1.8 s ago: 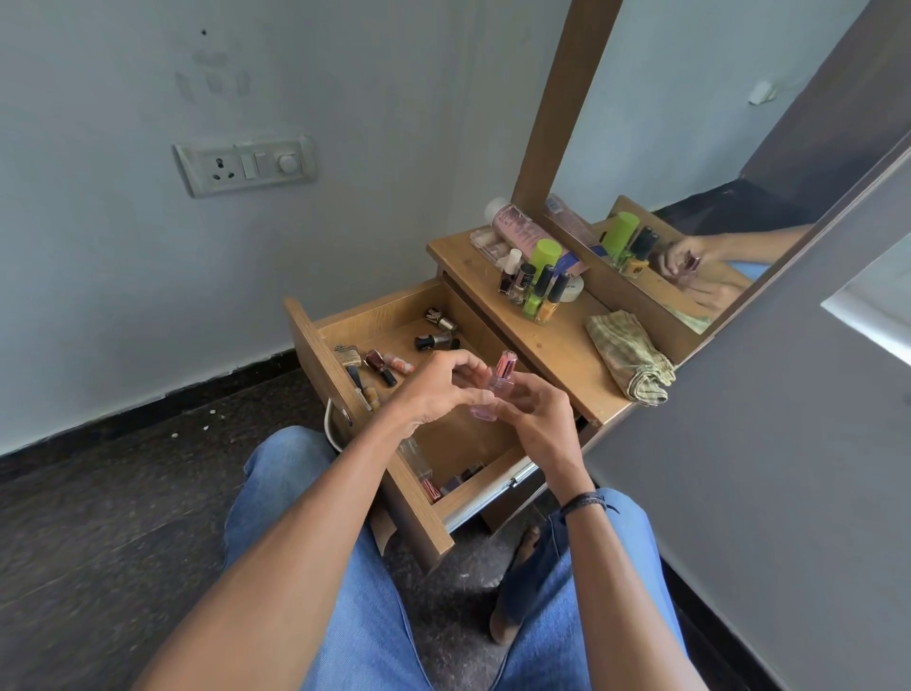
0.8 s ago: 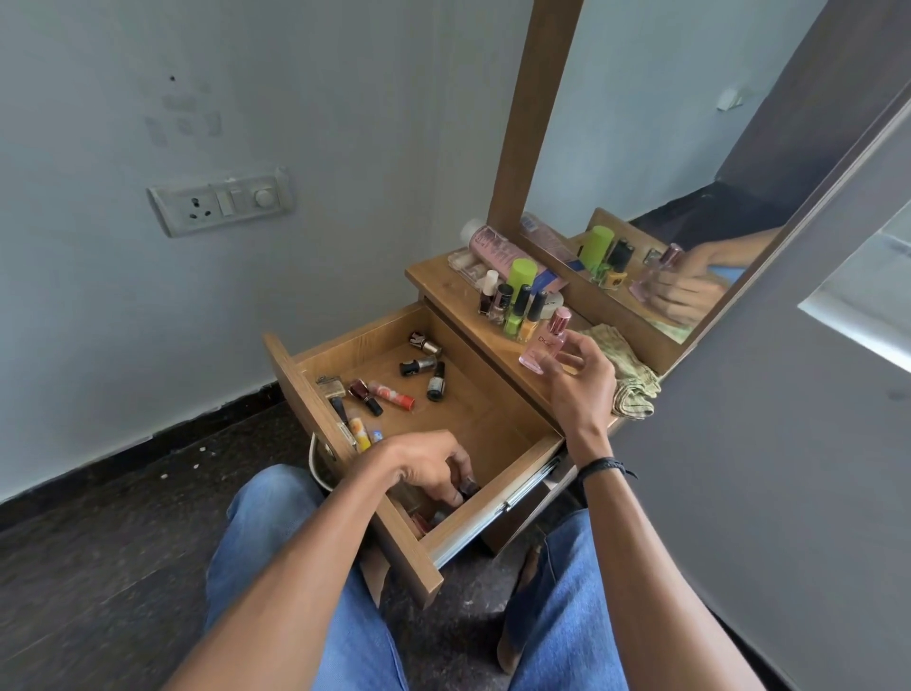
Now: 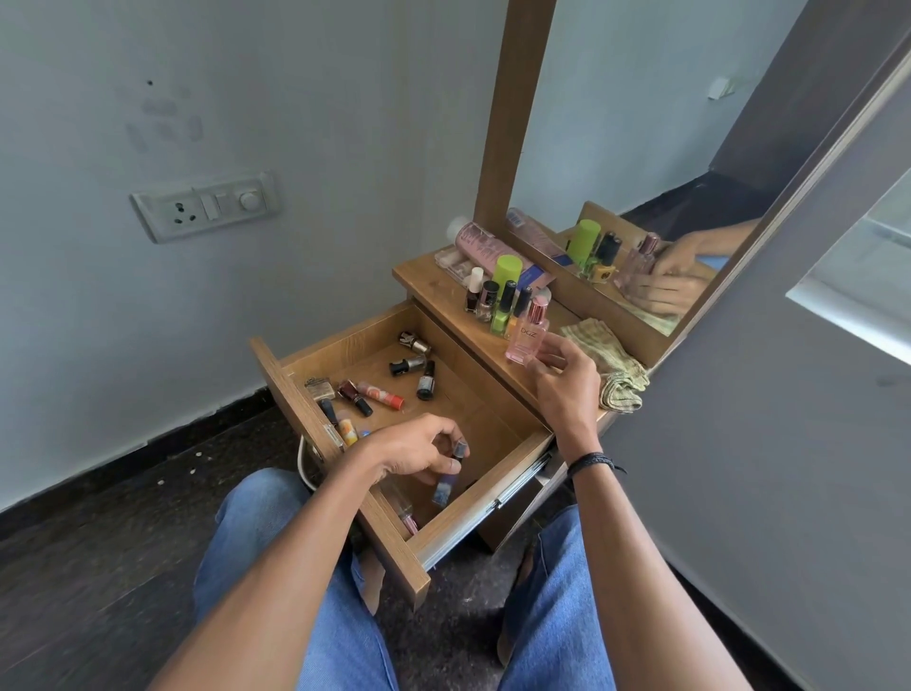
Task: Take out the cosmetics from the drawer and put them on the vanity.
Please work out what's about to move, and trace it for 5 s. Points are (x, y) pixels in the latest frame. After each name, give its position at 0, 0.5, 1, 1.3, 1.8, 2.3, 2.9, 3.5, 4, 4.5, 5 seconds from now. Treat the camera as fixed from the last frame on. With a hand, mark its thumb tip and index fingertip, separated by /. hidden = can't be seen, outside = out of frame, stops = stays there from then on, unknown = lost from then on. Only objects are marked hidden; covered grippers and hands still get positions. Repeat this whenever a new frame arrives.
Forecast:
small blue spray bottle: (448, 476) (459, 424) (489, 319) (504, 330) (509, 324) stops
black-capped nail polish with white label: (426, 379) (426, 379) (426, 379) (426, 379) (426, 379) (426, 379) (426, 379) (444, 377) (460, 375) (542, 353) (540, 352)
pink lip balm with red base: (383, 396) (383, 396) (383, 396) (383, 396) (383, 396) hidden hidden hidden hidden (404, 404) (401, 355)
left hand: (457, 469)/(465, 456) (462, 416)/(466, 403) (488, 315)/(481, 299) (506, 322)/(502, 300) (497, 347)/(495, 316) (410, 392)/(412, 372) (371, 423)/(395, 384) (368, 433)/(380, 423) (376, 414)/(382, 400) (395, 413)/(396, 390) (399, 351)/(400, 355)
right hand: (531, 360)/(539, 334) (534, 351)/(540, 336) (528, 351)/(535, 340) (529, 350)/(534, 341) (535, 351)/(544, 339) (538, 353)/(542, 353) (446, 408)/(444, 399) (429, 396)/(433, 394) (450, 385)/(468, 354) (534, 357)/(561, 336) (529, 362)/(567, 341)

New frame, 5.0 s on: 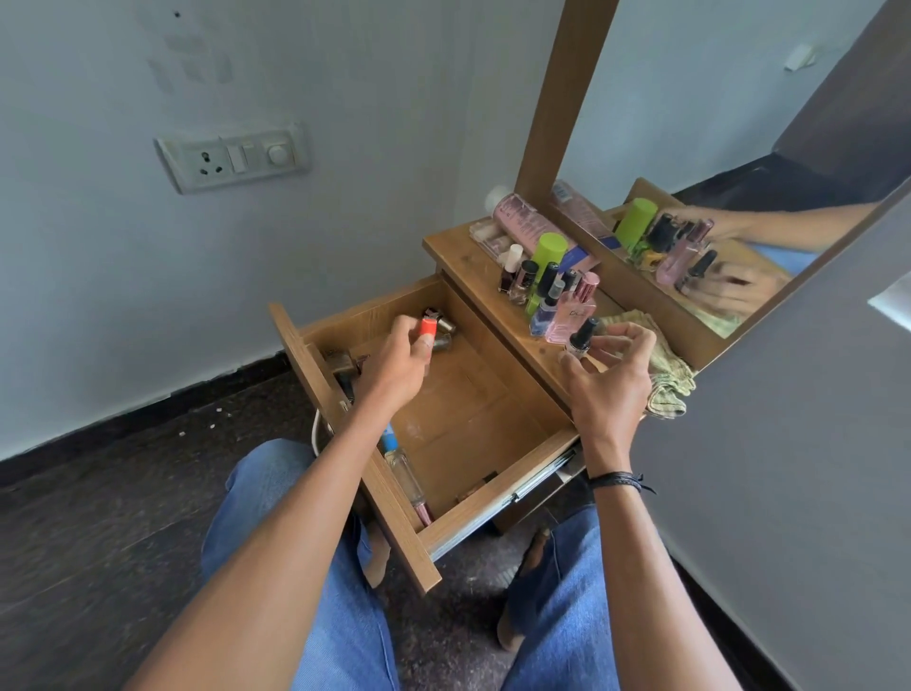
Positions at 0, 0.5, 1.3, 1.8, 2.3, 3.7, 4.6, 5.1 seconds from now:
pink lip balm with red base: (426, 333) (435, 340) (485, 379) (512, 379) (583, 353) stops
clear perfume bottle with pink cap: (410, 489) (410, 489) (410, 489) (410, 489) (410, 489) (409, 485) (429, 459) (484, 415)
blue lip balm: (387, 440) (387, 440) hidden hidden hidden hidden hidden (407, 456)
left hand: (425, 329)/(425, 333) (441, 331)/(441, 316) (505, 391)/(493, 354) (513, 400)/(511, 349) (469, 374)/(474, 357) (378, 430)/(401, 430) (396, 427)/(394, 404) (406, 437)/(405, 418)
right hand: (565, 353)/(609, 334) (564, 353)/(609, 331) (507, 406)/(513, 377) (516, 406)/(527, 381) (570, 371)/(579, 366) (417, 474)/(431, 469) (423, 454)/(436, 434) (476, 424)/(491, 389)

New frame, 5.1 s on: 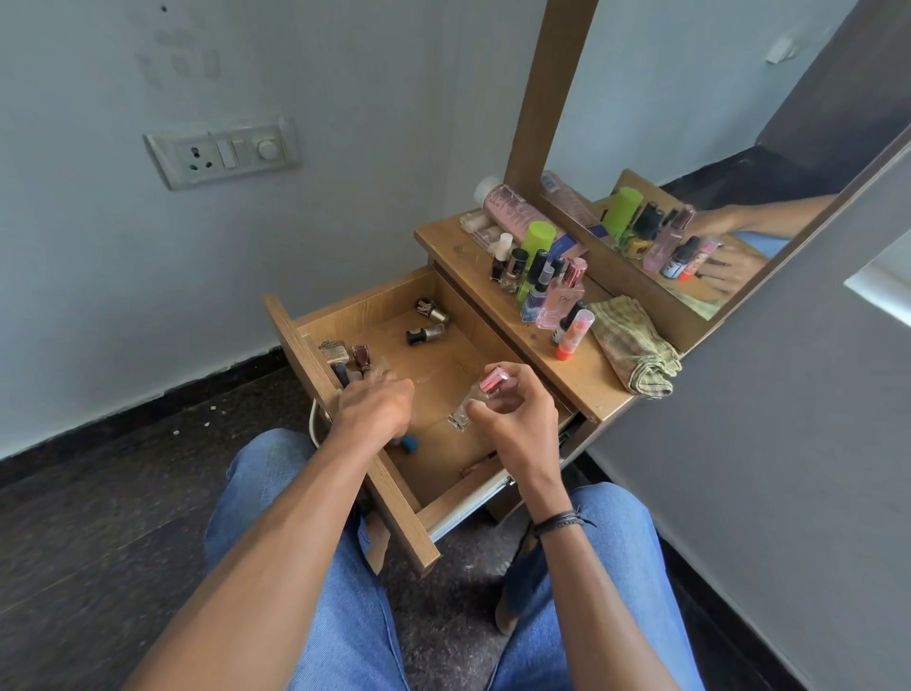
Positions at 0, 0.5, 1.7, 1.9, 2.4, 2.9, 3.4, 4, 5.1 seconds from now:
clear perfume bottle with pink cap: (478, 399) (545, 362) (603, 338) stops
blue lip balm: (404, 442) (442, 358) (490, 241) (492, 242) (491, 245) (491, 245) (491, 245) (491, 245) (470, 245)
left hand: (402, 425)/(401, 406) (444, 366)/(437, 367) (490, 253)/(484, 239) (488, 262)/(484, 245) (402, 321)/(407, 302) (349, 378)/(362, 362) (358, 389)/(380, 390) (453, 279)/(449, 252) (476, 250)/(466, 213)
right hand: (471, 408)/(484, 374) (533, 366)/(565, 334) (585, 354)/(628, 331) (581, 357)/(631, 329) (522, 380)/(532, 359) (455, 419)/(447, 402) (449, 424)/(444, 410) stops

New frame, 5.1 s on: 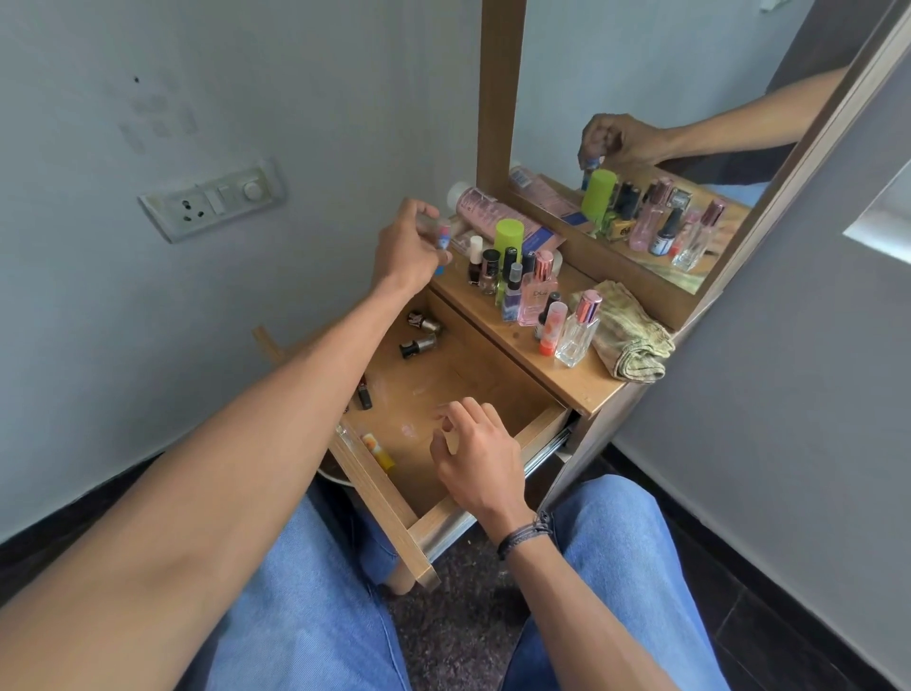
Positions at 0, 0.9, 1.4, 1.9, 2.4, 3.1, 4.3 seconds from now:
blue lip balm: (441, 254) (465, 254) stops
silver nail polish with black cap: (417, 346) (417, 346) (401, 333) (385, 320) (368, 306) (420, 238) (447, 246)
gold nail polish with patterned cap: (423, 322) (423, 322) (423, 322) (409, 329) (408, 344) (479, 359) (478, 358)
left hand: (449, 257)/(434, 223) (425, 281)/(431, 245) (410, 355)/(416, 327) (382, 326)/(379, 317) (381, 308)/(373, 299) (428, 243)/(421, 219) (464, 357)/(473, 344)
right hand: (438, 430)/(436, 417) (439, 430)/(435, 416) (444, 407)/(447, 386) (427, 330)/(419, 308) (406, 352)/(406, 339) (465, 364)/(479, 348) (466, 367)/(485, 347)

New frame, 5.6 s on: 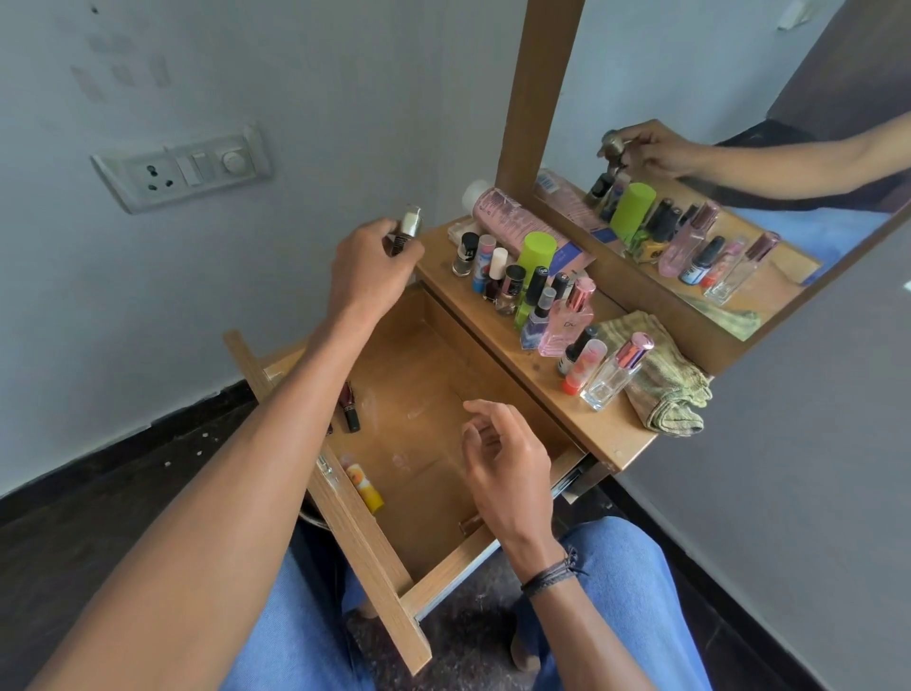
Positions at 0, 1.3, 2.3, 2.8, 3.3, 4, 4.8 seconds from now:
gold nail polish with patterned cap: (404, 231) (447, 240) stops
beige nail polish with long black cap: (310, 399) (310, 399) hidden hidden (340, 431) (379, 433) (384, 448)
left hand: (416, 242)/(411, 243) (449, 260)/(454, 213) (342, 385)/(347, 372) (356, 416)/(347, 386) (355, 411)/(365, 388) (389, 419)/(396, 394) (404, 430)/(416, 413)
right hand: (473, 429)/(466, 404) (468, 431)/(464, 405) (467, 435)/(463, 415) (467, 436)/(463, 418) (466, 435)/(462, 420) (463, 436)/(459, 423) (443, 443)/(447, 415)

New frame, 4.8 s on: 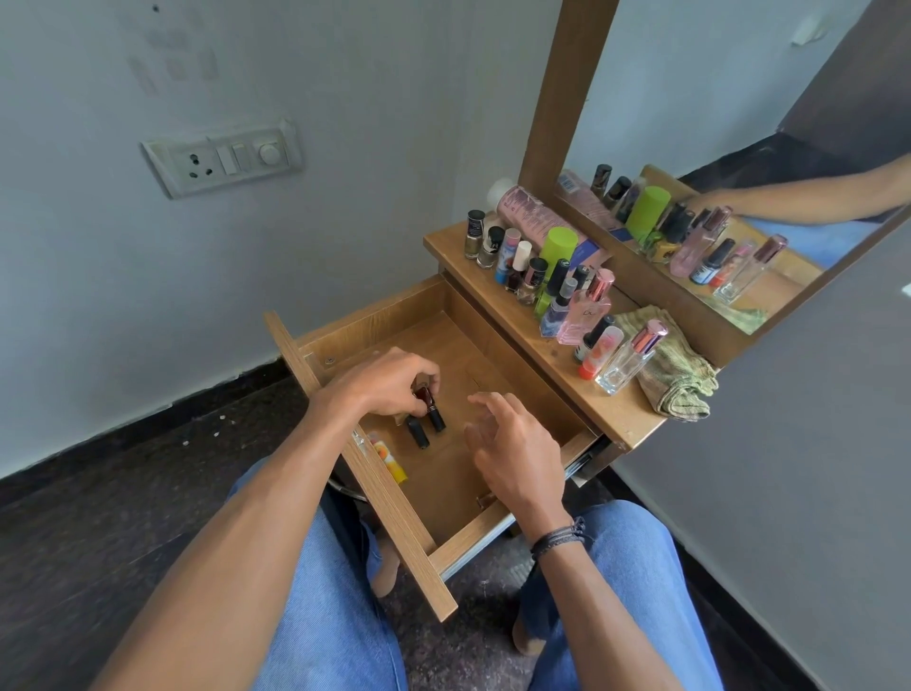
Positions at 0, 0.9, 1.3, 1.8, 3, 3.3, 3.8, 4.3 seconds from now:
beige nail polish with long black cap: (410, 423) (437, 324) (452, 225) (454, 215) (462, 227) stops
dark red nail polish: (430, 406) (503, 394) (563, 371) (649, 387) (637, 386) stops
yellow lip balm: (389, 462) (389, 462) (389, 462) (389, 462) (389, 462) (389, 462) (410, 491) (423, 513)
left hand: (427, 409)/(439, 394) (433, 316)/(453, 318) (459, 263)/(458, 241) (454, 243)/(461, 221) (408, 346)/(428, 332) (384, 433)/(393, 426) (431, 489)/(392, 461) (399, 473)/(408, 478)
right hand: (465, 421)/(469, 395) (490, 397)/(505, 385) (556, 372)/(576, 362) (640, 375)/(659, 376) (542, 398)/(563, 387) (441, 474)/(452, 455) (475, 484)/(486, 492) (489, 482)/(482, 487)

